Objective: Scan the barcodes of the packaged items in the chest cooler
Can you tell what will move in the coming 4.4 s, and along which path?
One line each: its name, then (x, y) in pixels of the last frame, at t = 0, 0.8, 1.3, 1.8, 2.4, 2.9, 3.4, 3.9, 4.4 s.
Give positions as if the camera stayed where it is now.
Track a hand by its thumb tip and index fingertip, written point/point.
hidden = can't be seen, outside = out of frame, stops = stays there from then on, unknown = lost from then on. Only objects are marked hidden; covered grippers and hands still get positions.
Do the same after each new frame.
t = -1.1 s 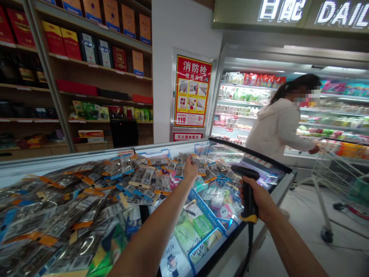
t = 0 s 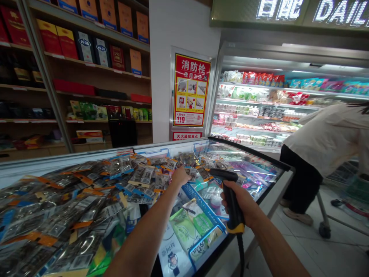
black and yellow barcode scanner: (231, 199) (219, 200) (236, 191) (251, 194) (239, 193) (234, 197) (223, 197) (224, 194) (250, 195)
clear snack packet with orange edge: (189, 172) (185, 164) (188, 165) hidden hidden hidden hidden hidden hidden
clear snack packet with orange edge: hidden hidden hidden hidden hidden (179, 169) (184, 164) (184, 162) (202, 165)
left hand: (189, 178)/(187, 173) (183, 163)/(184, 162) (186, 166)/(187, 163) unknown
right hand: (223, 181)/(222, 188) (210, 182)/(210, 190) (229, 175)/(229, 181) (245, 178)/(243, 183) (232, 177)/(231, 183) (227, 181)/(225, 186) (216, 179)/(213, 186) (217, 177)/(215, 184) (243, 178)/(241, 184)

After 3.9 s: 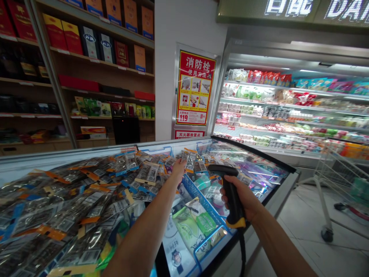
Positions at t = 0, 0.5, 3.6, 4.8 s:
black and yellow barcode scanner: (231, 194) (258, 196) (253, 194) (256, 202)
clear snack packet with orange edge: (189, 161) (206, 164) hidden hidden
left hand: (186, 161)/(187, 160) (203, 166)/(203, 163) (195, 160)/(194, 159) (190, 185)/(185, 183)
right hand: (224, 177)/(222, 184) (251, 179)/(248, 184) (247, 178)/(245, 184) (250, 187)/(249, 192)

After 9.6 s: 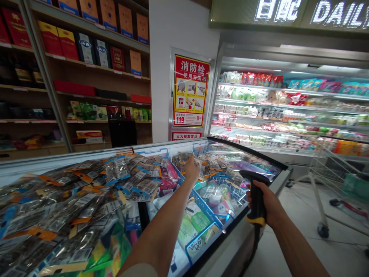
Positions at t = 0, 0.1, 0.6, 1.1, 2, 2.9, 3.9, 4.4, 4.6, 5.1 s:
black and yellow barcode scanner: (257, 196) (258, 197) (246, 196) (245, 199) (230, 207) (266, 202) (230, 205) stops
clear snack packet with orange edge: hidden hidden hidden (166, 168) (185, 162) (206, 167) hidden hidden hidden hidden
clear snack packet with blue edge: hidden hidden hidden hidden hidden hidden hidden hidden (164, 180) (173, 172)
left hand: (197, 166)/(195, 156) (198, 169)/(196, 159) (159, 165)/(160, 162) (165, 168)/(163, 164) (186, 155)/(186, 157) (213, 174)/(209, 160) (174, 183)/(169, 179) (171, 177)/(166, 168) (170, 177)/(164, 175) (177, 176)/(173, 175)
right hand: (251, 182)/(250, 187) (253, 184)/(252, 187) (240, 181)/(238, 185) (239, 183)/(237, 188) (222, 187)/(219, 194) (259, 186)/(257, 190) (223, 187)/(222, 193) stops

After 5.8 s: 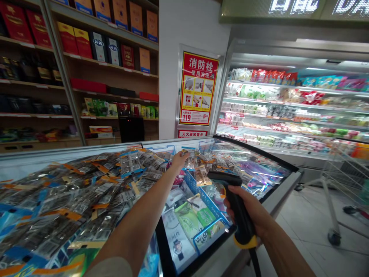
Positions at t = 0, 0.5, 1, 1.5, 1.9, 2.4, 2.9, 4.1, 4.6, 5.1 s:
black and yellow barcode scanner: (237, 206) (236, 204) (233, 203) (271, 196) (273, 200) (241, 193) (231, 195) (231, 200) (269, 196) (265, 196)
clear snack packet with blue edge: (188, 158) (189, 158) (190, 158) (205, 161) (210, 166) hidden hidden hidden hidden hidden
clear snack packet with blue edge: hidden hidden hidden hidden hidden hidden (161, 164) (192, 158) (206, 163) hidden
right hand: (227, 186)/(223, 193) (227, 184)/(224, 191) (225, 184)/(222, 191) (263, 181)/(262, 185) (266, 183)/(264, 187) (234, 178)/(234, 183) (225, 179)/(223, 186) (224, 181)/(222, 188) (262, 180)/(260, 185) (259, 180)/(256, 184)

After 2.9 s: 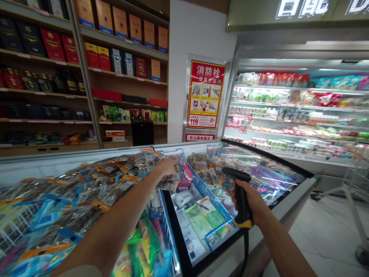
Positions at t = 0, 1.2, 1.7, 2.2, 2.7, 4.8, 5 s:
black and yellow barcode scanner: (241, 195) (242, 201) (279, 198) (275, 199) (240, 199) (271, 194) (271, 195)
clear snack packet with blue edge: (173, 165) (202, 161) (215, 166) hidden hidden hidden hidden
clear snack packet with orange edge: hidden (164, 184) (164, 184) (164, 184) (169, 184) hidden (215, 167)
left hand: (175, 173)/(176, 170) (198, 156)/(198, 158) (214, 159)/(212, 159) unknown
right hand: (235, 181)/(233, 187) (234, 182)/(232, 189) (272, 183)/(270, 188) (269, 183)/(266, 187) (233, 183)/(232, 189) (264, 180)/(263, 185) (266, 180)/(263, 185)

